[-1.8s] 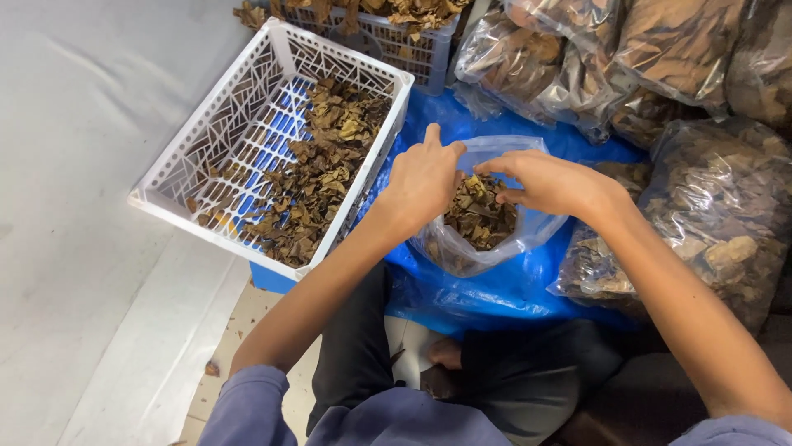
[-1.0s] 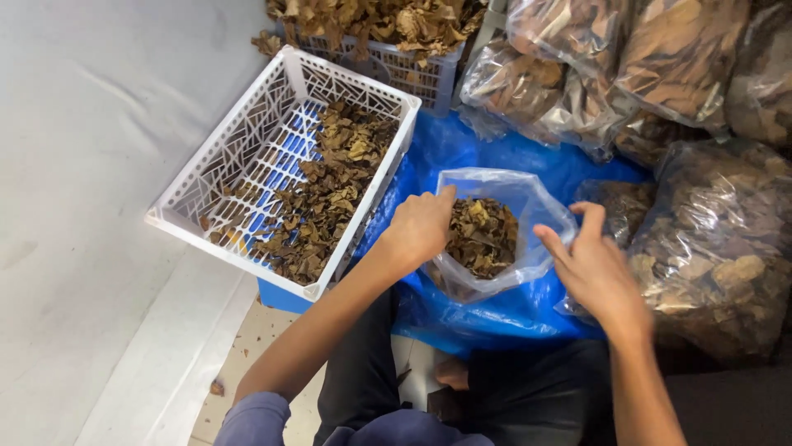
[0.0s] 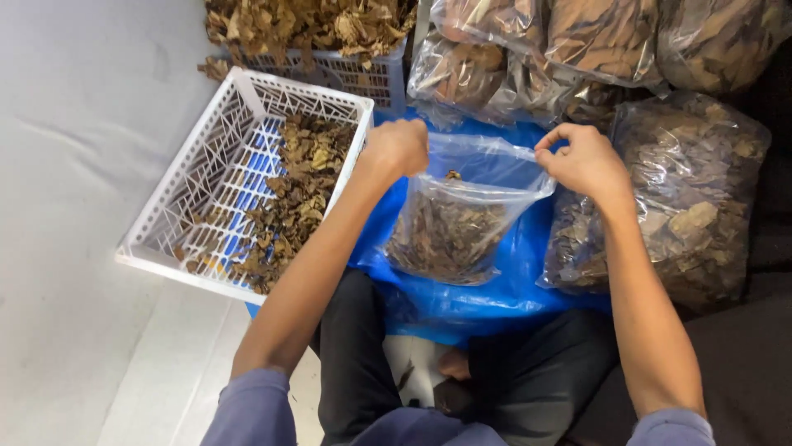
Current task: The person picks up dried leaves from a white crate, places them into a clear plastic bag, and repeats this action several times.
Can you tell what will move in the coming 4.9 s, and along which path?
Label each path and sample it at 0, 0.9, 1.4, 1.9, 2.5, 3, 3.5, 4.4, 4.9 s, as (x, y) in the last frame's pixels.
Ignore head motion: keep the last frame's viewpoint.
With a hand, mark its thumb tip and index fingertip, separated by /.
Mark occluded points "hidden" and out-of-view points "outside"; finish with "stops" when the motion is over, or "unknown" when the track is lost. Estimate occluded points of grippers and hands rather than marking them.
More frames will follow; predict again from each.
open clear plastic bag of dried leaves: (458, 213) (461, 216) (469, 229) (458, 224) (455, 212) (465, 219) stops
left hand: (410, 152)/(409, 154) (443, 169)/(424, 170) (426, 218)/(419, 214) (424, 145)/(421, 147) (443, 141)/(434, 136) (447, 167)/(423, 137) (441, 167)/(404, 144) (222, 248)/(229, 234) (254, 234)/(244, 222)
right hand: (540, 158)/(541, 155) (513, 162)/(538, 148) (523, 209)/(535, 193) (516, 158)/(526, 158) (524, 152)/(540, 144) (515, 172)/(547, 139) (516, 175)/(532, 156) (260, 219)/(256, 204) (275, 203)/(267, 192)

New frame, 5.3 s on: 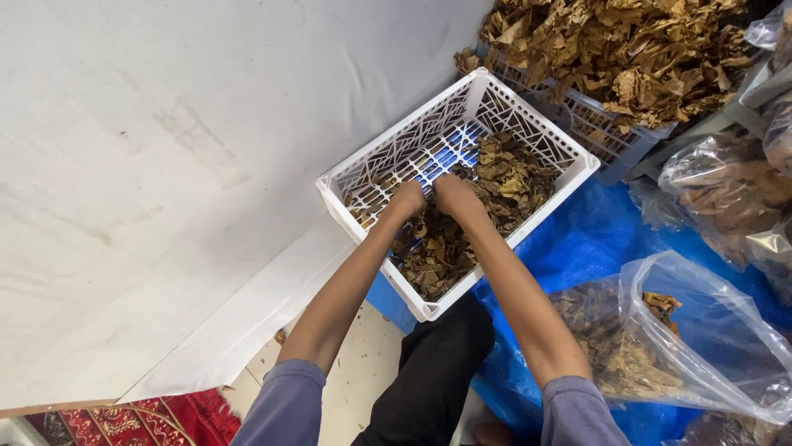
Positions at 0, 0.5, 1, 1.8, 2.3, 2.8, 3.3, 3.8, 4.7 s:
handful of dried brown leaves: hidden (423, 204) (411, 211) (408, 211) (407, 211) (427, 186) (453, 175) (450, 177) (445, 195)
left hand: (422, 205)/(417, 202) (420, 208)/(412, 202) (416, 201)/(407, 197) (415, 198)/(414, 200) (407, 191)/(409, 196) (397, 175)/(404, 181) (417, 160)/(441, 166) (417, 166)/(436, 164) (426, 169)/(434, 161)
right hand: (441, 195)/(441, 190) (418, 213)/(427, 189) (424, 226)/(416, 195) (412, 228)/(417, 206) (428, 224)/(420, 212) (428, 188)/(433, 180) (447, 161)/(460, 150) (445, 165)/(476, 145) (477, 166)/(479, 151)

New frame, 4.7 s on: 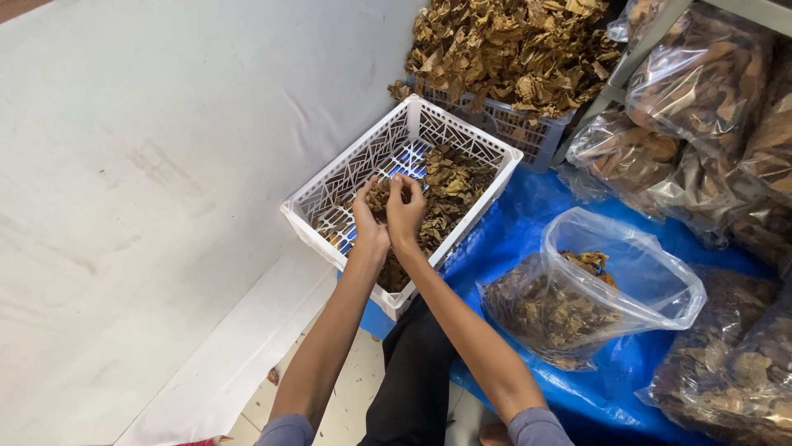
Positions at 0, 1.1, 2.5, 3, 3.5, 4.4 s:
handful of dried brown leaves: (384, 198) (637, 243) (599, 266) (615, 259) hidden hidden
left hand: (368, 182)/(375, 176) (651, 215)/(641, 226) (581, 263)/(579, 250) (599, 207)/(614, 206) (415, 194)/(423, 183) (393, 212)/(387, 180)
right hand: (397, 166)/(397, 155) (659, 217)/(656, 206) (622, 278)/(609, 241) (624, 263)/(618, 239) (617, 262)/(618, 236) (403, 209)/(392, 174)

